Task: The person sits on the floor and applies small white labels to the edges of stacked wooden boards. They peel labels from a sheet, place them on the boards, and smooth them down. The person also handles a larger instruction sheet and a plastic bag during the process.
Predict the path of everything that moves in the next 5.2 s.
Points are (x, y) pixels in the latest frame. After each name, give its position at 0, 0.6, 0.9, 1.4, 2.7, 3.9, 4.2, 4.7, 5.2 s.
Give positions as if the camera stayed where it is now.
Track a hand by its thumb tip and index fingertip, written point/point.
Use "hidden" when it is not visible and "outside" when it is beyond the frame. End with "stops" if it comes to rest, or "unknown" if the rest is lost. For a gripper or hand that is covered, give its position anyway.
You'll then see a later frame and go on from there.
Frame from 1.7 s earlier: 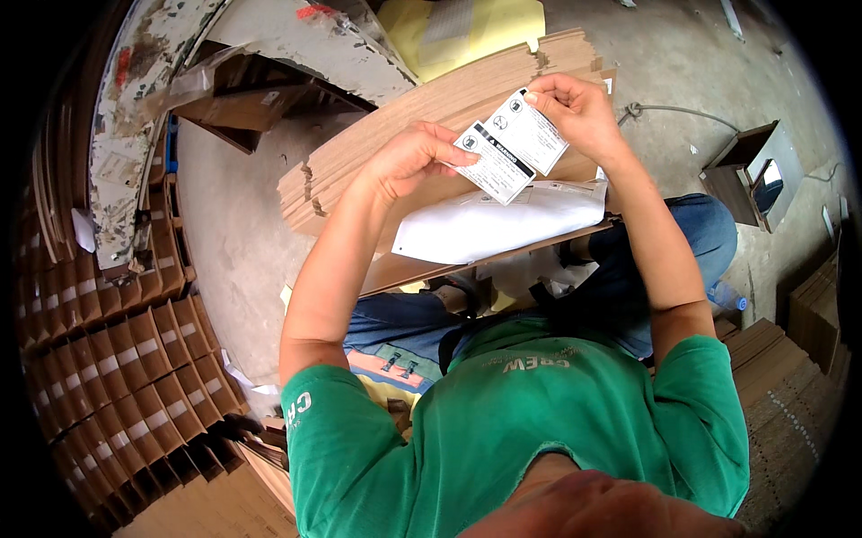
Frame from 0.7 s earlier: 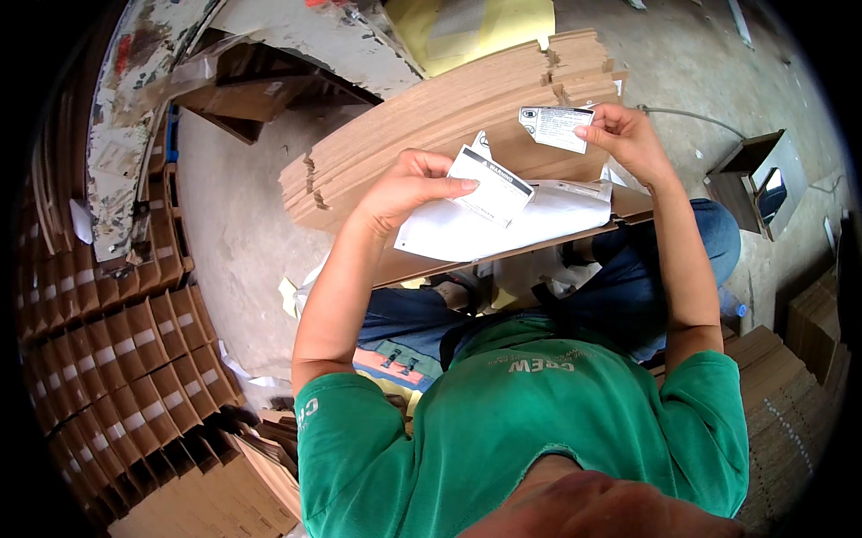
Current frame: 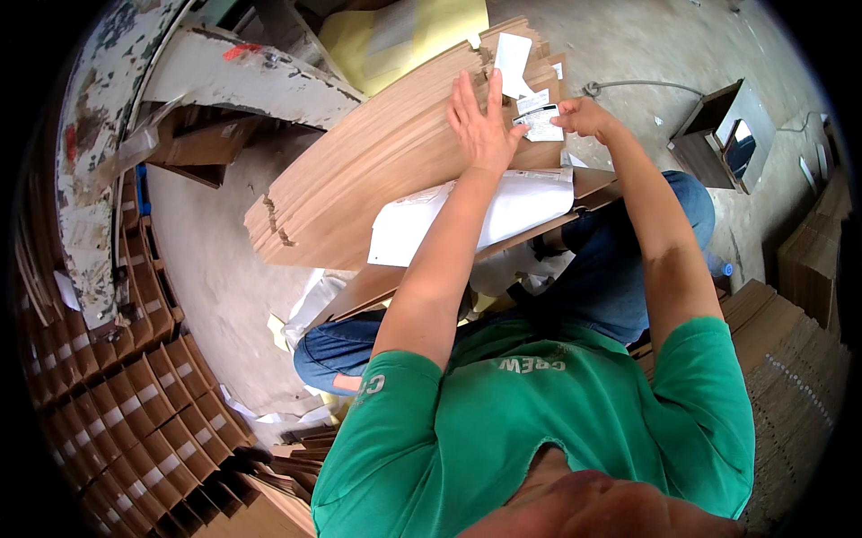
white warning label: (512, 62) (516, 63) (498, 71) (507, 159) (504, 171) (436, 118) (485, 92) (476, 104) (474, 113)
small torn label scrap: (524, 89) (531, 87) (510, 102) (480, 141) (503, 159) (520, 152) (524, 150) (519, 151) (517, 156)
left hand: (525, 130)/(500, 75) (515, 122)/(502, 74) (511, 133)/(480, 92) (490, 165)/(498, 169) (494, 181)/(485, 184) (482, 172)/(448, 146) (517, 160)/(479, 111) (518, 162)/(470, 127) (520, 169)/(467, 134)
right hand: (550, 122)/(558, 124) (571, 115)/(585, 114) (545, 134)/(547, 131) (518, 105)/(510, 102) (505, 149)/(507, 151) (537, 124)/(527, 121) (538, 152)/(524, 147) (540, 147)/(535, 138) (526, 163)/(526, 159)

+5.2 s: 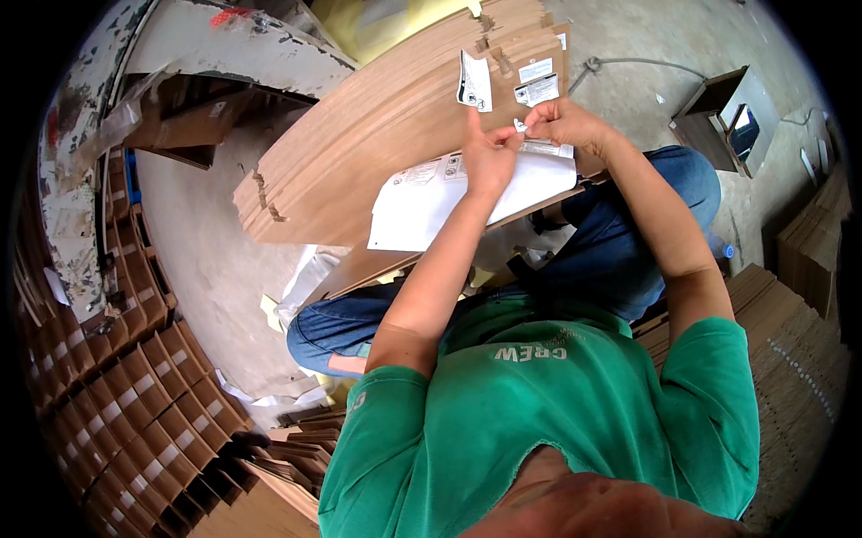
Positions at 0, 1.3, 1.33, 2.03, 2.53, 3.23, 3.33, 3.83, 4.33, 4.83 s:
white warning label: (474, 81) (481, 90) (481, 89) (485, 93) (486, 94) (488, 95) (488, 96) (486, 96) (512, 63) (548, 55)
right hand: (528, 133)/(527, 129) (527, 113)/(527, 114) stops

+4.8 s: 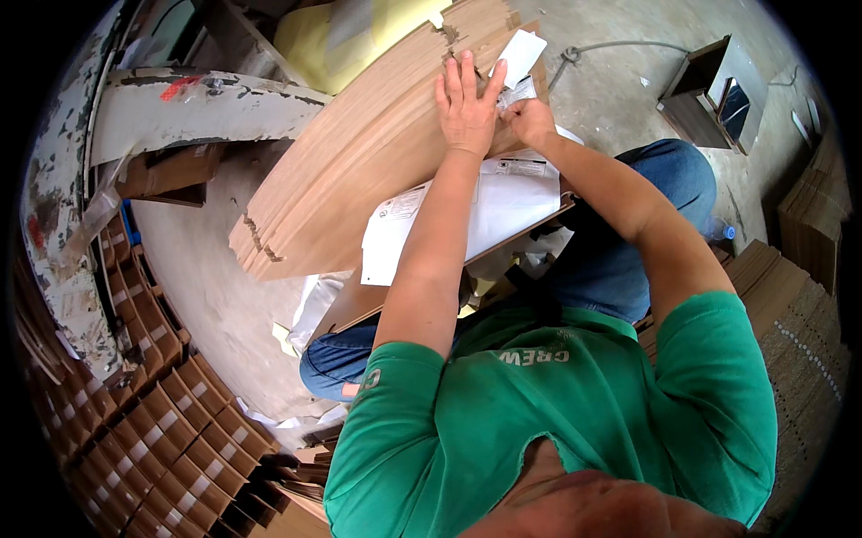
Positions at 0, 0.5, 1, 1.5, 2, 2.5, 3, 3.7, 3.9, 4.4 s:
white warning label: (520, 56) (521, 54) (276, 201) (291, 234) (138, 423) (91, 424) (210, 331) (286, 278) (311, 257) (355, 220)
large white label backing sheet: (482, 208) (482, 208) (482, 208) (449, 222) (250, 386) (292, 433) (311, 242) (406, 262) (426, 250) (447, 236)
notched wooden board: (397, 165) (397, 165) (397, 165) (397, 165) (396, 175) (400, 199) (403, 281) stops
left hand: (495, 106)/(505, 65) (482, 97)/(500, 63) (348, 212)/(297, 217) (373, 255)/(309, 246) (200, 420)/(172, 417) (156, 431)/(128, 427) (277, 319)/(234, 331) (364, 325)/(306, 284) (381, 311)/(327, 263) (404, 290)/(359, 233)
right hand: (505, 115)/(506, 116) (524, 117)/(533, 112) (533, 99)/(536, 102) (522, 134)/(527, 131) (533, 52)/(541, 48) (542, 60)/(545, 62) (513, 120)/(506, 123) (304, 238)/(306, 220) (307, 223)/(314, 210) (379, 212)/(362, 197)

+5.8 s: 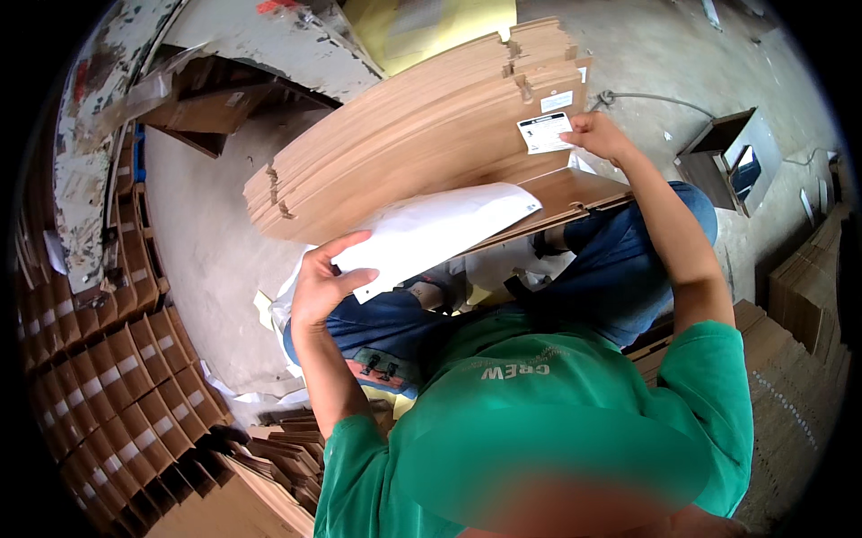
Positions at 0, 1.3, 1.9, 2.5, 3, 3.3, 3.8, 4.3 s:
white warning label: (545, 133) (563, 125) (557, 126) (551, 123) (550, 116) (552, 121) (552, 121) (569, 125)
large white label backing sheet: (431, 234) (423, 146) (431, 150) (349, 126) (306, 159) (286, 173) (307, 156) (330, 163)
notched wooden board: (431, 167) (431, 167) (431, 167) (431, 167) (431, 167) (431, 167) (437, 152) (459, 192)
left hand: (374, 278)/(369, 239) (561, 143)/(546, 74) (548, 125)/(548, 74) (447, 158)/(385, 123) (403, 214)/(287, 187) (370, 222)/(261, 202) (393, 225)/(291, 185) (385, 246)/(348, 222)
right hand: (562, 136)/(563, 135) (565, 130)/(565, 134) (569, 123)/(581, 123) (571, 142)/(555, 137) (542, 137)/(538, 137) (586, 75)/(583, 81) (580, 79)/(583, 82) (592, 138)/(578, 132)

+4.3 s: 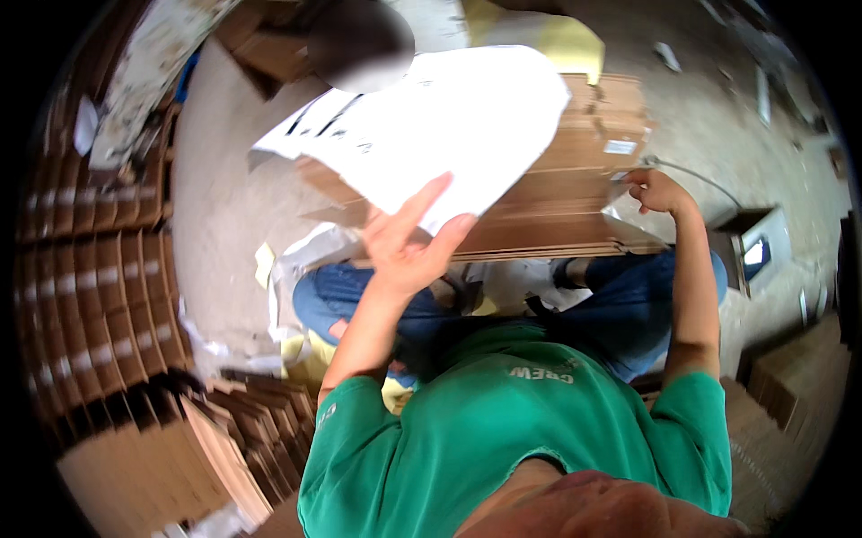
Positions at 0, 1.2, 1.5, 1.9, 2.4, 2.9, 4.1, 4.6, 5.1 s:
large white label backing sheet: (424, 128) (392, 179) (399, 181) (406, 186) (391, 176) (391, 176) (391, 176) (395, 184) (348, 208)
white warning label: hidden (415, 175) (415, 180) (424, 192) (615, 175) (606, 174) (604, 167) (611, 171) hidden
white warning label: hidden (337, 193) (337, 193) (337, 193) (337, 193) (337, 193) (337, 193) (317, 196) (300, 196)
notched wooden board: (505, 204) hidden hidden hidden (535, 237) (535, 237) (535, 237) hidden hidden
notched wooden board: (559, 152) (559, 152) (559, 152) (559, 152) (559, 152) (559, 152) (519, 170) (534, 177) (579, 236)
left hand: (467, 216)/(443, 181) (370, 236)/(340, 205) (370, 236)/(350, 212) (355, 229)/(340, 212) (477, 168)/(470, 152) (581, 202)/(597, 193) (291, 211)/(276, 216) (291, 202)/(297, 190) (273, 190)/(278, 180)
right hand: (638, 192)/(626, 184) (434, 161)/(427, 134) (427, 159)/(422, 149) (457, 170)/(454, 159) (632, 172)/(635, 168) (621, 172)/(624, 168) (637, 130)/(639, 135) (651, 140)/(652, 139) (608, 170)/(603, 169)

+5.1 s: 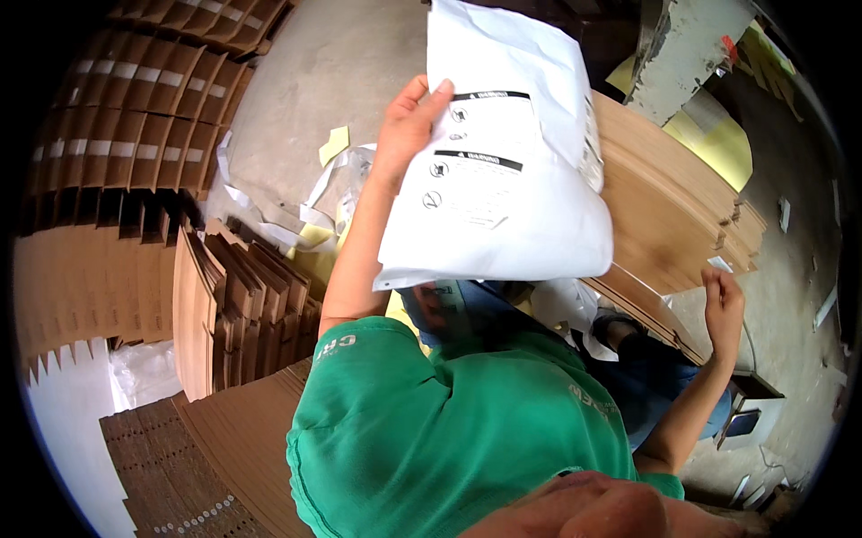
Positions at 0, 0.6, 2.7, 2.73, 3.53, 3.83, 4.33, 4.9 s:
large white label backing sheet: (501, 155) (494, 177) (493, 176) (493, 176) (493, 176) (493, 176) (490, 183) (495, 193)
white warning label: (489, 116) (455, 190) (689, 269) (689, 269) (686, 265) (685, 261) (694, 266) (690, 280)
notched wooden board: (640, 229) (640, 229) (640, 229) (640, 229) (640, 229) (640, 229) (660, 224) (647, 236)
left hand: (447, 87)/(455, 82) (436, 194)/(444, 130) (687, 258)/(678, 253) (688, 258)/(679, 253) (673, 273)/(669, 266) (644, 272)/(653, 266) (431, 118)/(398, 96) (424, 148)/(422, 144)
right hand: (710, 279)/(706, 275) (483, 199)/(495, 145) (702, 276)/(704, 279) (703, 276)/(704, 279) (698, 273)/(696, 278) (689, 277)/(686, 273) (739, 265)/(735, 266) (741, 287)/(737, 283)

